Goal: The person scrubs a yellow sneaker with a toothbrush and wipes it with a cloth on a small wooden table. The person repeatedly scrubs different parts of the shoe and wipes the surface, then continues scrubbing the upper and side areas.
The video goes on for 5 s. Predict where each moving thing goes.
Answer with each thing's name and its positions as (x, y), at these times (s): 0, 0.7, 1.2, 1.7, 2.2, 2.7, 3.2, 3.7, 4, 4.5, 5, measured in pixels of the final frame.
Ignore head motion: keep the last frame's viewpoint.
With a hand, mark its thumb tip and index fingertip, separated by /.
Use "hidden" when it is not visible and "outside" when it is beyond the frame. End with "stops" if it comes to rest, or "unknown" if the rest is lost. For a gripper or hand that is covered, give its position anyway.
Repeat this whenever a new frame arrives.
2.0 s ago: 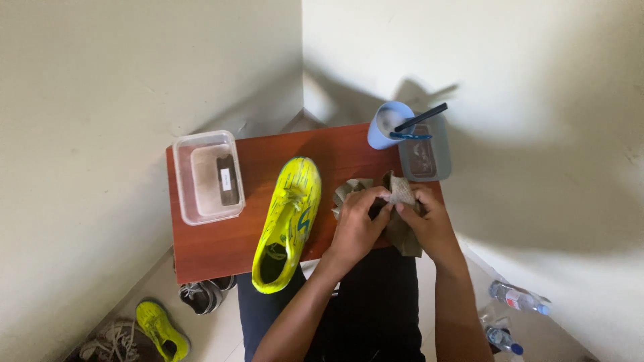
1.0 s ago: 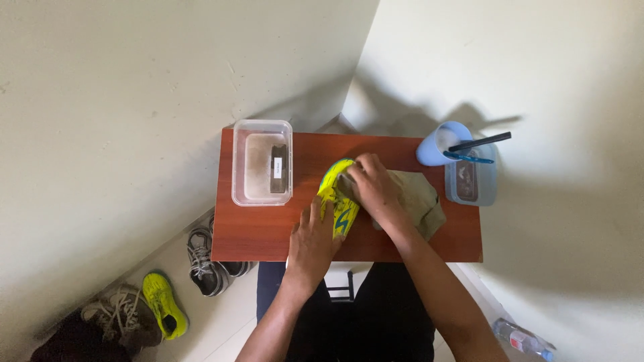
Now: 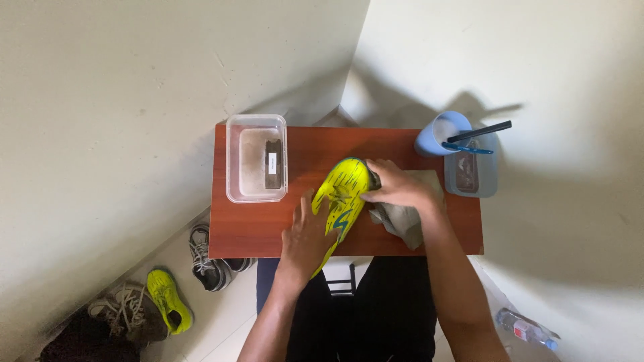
neon yellow sneaker: (330, 213) (329, 212) (331, 209) (332, 208) (332, 208) (332, 211) (341, 213) (350, 214) (354, 215) stops
gray-brown cloth: (406, 206) (412, 195) (408, 197) (396, 206) (392, 214) (399, 209) (399, 210) (418, 211) (434, 212) (424, 216) (401, 215)
left hand: (337, 232)/(327, 201) (331, 276)/(311, 222) (327, 259)/(315, 223) (331, 253)/(318, 222) (332, 257)/(310, 213) (315, 248)/(294, 209) (332, 255)/(307, 216) (346, 259)/(328, 230) (379, 259)/(370, 238) (432, 247)/(437, 237) (356, 258)/(349, 230)
right hand: (359, 194)/(363, 164) (370, 153)/(367, 150) (361, 185)/(360, 184) (342, 222)/(335, 217) (409, 213)/(403, 209) (438, 202)/(455, 191) (410, 232)/(415, 232) (466, 215)/(467, 214) (474, 208)/(476, 207) (434, 245)/(443, 223) (409, 174)/(410, 161)

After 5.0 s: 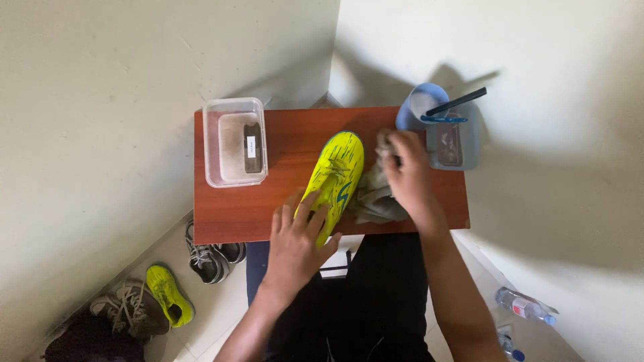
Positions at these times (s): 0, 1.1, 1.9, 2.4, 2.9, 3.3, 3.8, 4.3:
neon yellow sneaker: (330, 187) (327, 183) (308, 186) (306, 185) (312, 185) (309, 186) (309, 181) (315, 181)
gray-brown cloth: (380, 191) (363, 210) (369, 191) (362, 194) (355, 208) (357, 201) (346, 202) (377, 190)
left hand: (336, 235)/(327, 207) (324, 233)/(310, 199) (307, 231)/(287, 188) (299, 220)/(285, 187) (300, 214)/(288, 189) (294, 212)/(286, 190) (291, 208)/(286, 189) (315, 226)/(295, 195)
right hand: (386, 149)/(386, 136) (336, 228)/(321, 228) (362, 151)/(350, 142) (334, 201)/(326, 189) (314, 241)/(299, 240) (349, 192)/(342, 188) (314, 232)/(299, 233) (428, 164)/(434, 153)

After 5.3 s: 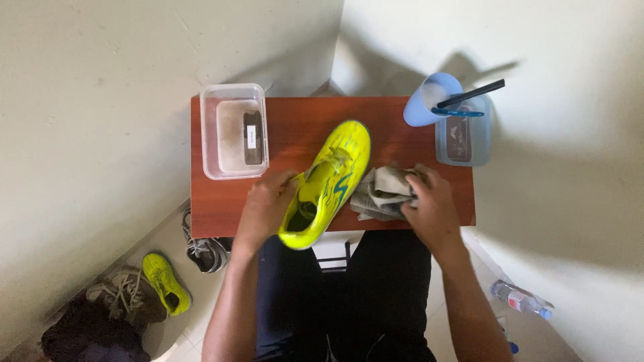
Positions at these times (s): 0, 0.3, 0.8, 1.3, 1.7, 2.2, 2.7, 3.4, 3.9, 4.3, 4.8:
neon yellow sneaker: (326, 184) (331, 199) (336, 219) (340, 208) (313, 185) (325, 175) (341, 170) (350, 200) (341, 213) (313, 178) (322, 182)
gray-brown cloth: (387, 192) (413, 187) stops
left hand: (297, 183)/(300, 174) (300, 188)/(309, 179) (305, 196)/(317, 187) (309, 188)/(318, 180) (295, 186)/(293, 176) (309, 192)/(309, 181) (343, 206)/(328, 188) (355, 235)/(356, 227) (311, 248)/(301, 260) (324, 212)/(326, 195) (344, 184)/(350, 182)
right hand: (407, 202)/(407, 178) (410, 203)/(424, 174) (385, 225)/(394, 179) (386, 211)/(392, 182) (340, 239)/(344, 194) (350, 234)/(361, 230) (382, 219)/(376, 209) (395, 256)/(395, 246) (413, 252)/(390, 259) (384, 181)/(358, 183) (378, 161)/(371, 155)

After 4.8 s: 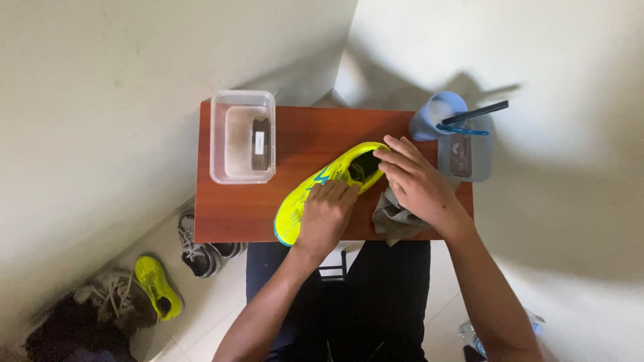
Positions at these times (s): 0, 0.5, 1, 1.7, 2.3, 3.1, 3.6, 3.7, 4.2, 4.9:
neon yellow sneaker: (327, 191) (331, 192) (331, 192) (331, 192) (331, 192) (331, 192) (331, 192) (331, 192) (331, 192) (340, 182)
blue toothbrush: (463, 131) (469, 129) (473, 144) (485, 155) (477, 178) (493, 168) (494, 153) (489, 159) (480, 175) (340, 229)
left hand: (351, 194)/(356, 192) (413, 187)/(418, 170) (427, 179)/(435, 158) (442, 162)/(453, 140) (453, 189)/(458, 174) (450, 193)/(452, 179) (451, 195)/(454, 183) (450, 193)/(455, 180) (442, 206)/(453, 183) (310, 243)/(302, 200)
right hand: (385, 173)/(379, 167) (472, 136)/(473, 135) (492, 172)/(493, 175) (501, 184)/(489, 174) (491, 191)/(484, 185) (499, 186)/(498, 183) (501, 173)/(493, 176) (494, 178)/(489, 182) (495, 203)/(478, 191) (351, 230)/(367, 237)

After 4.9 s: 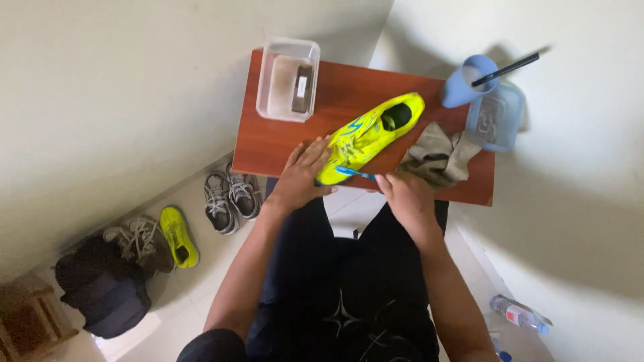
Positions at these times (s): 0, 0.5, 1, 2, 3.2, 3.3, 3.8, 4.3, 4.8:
blue toothbrush: (365, 176) (348, 181) (363, 179) (369, 174) (366, 173) (355, 185) (370, 167) (363, 169) (365, 155)
left hand: (336, 189)/(333, 148) (338, 188)/(329, 153) (340, 188)/(327, 152) (348, 179)/(332, 141) stops
right hand: (376, 177)/(389, 188) (356, 181)/(370, 197) (372, 183)/(386, 198) (378, 175)/(389, 187) (374, 179)/(388, 192) (363, 184)/(380, 199) (377, 172)/(392, 191) (370, 171)/(381, 194) (373, 162)/(383, 179)

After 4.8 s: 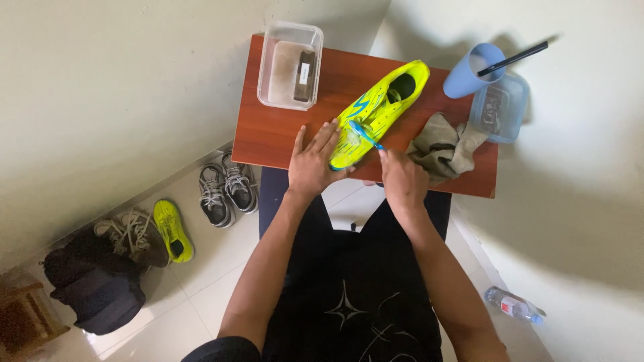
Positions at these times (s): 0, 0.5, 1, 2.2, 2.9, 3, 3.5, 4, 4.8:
blue toothbrush: (373, 144) (378, 157) (375, 161) (374, 155) (386, 164) (393, 161) (376, 161) (374, 160) (364, 160)
left hand: (355, 167)/(342, 129) (355, 166)/(346, 133) (354, 166)/(347, 135) (352, 166)/(344, 135) (352, 167)/(344, 136) (352, 168)/(344, 136) (350, 168)/(339, 132) (354, 167)/(335, 132) (343, 163)/(331, 136)
right hand: (381, 150)/(391, 169) (386, 162)/(393, 182) (384, 169)/(395, 188) (380, 163)/(389, 178) (393, 173)/(402, 191) (403, 168)/(414, 188) (385, 170)/(390, 186) (381, 169)/(390, 190) (371, 170)/(383, 187)

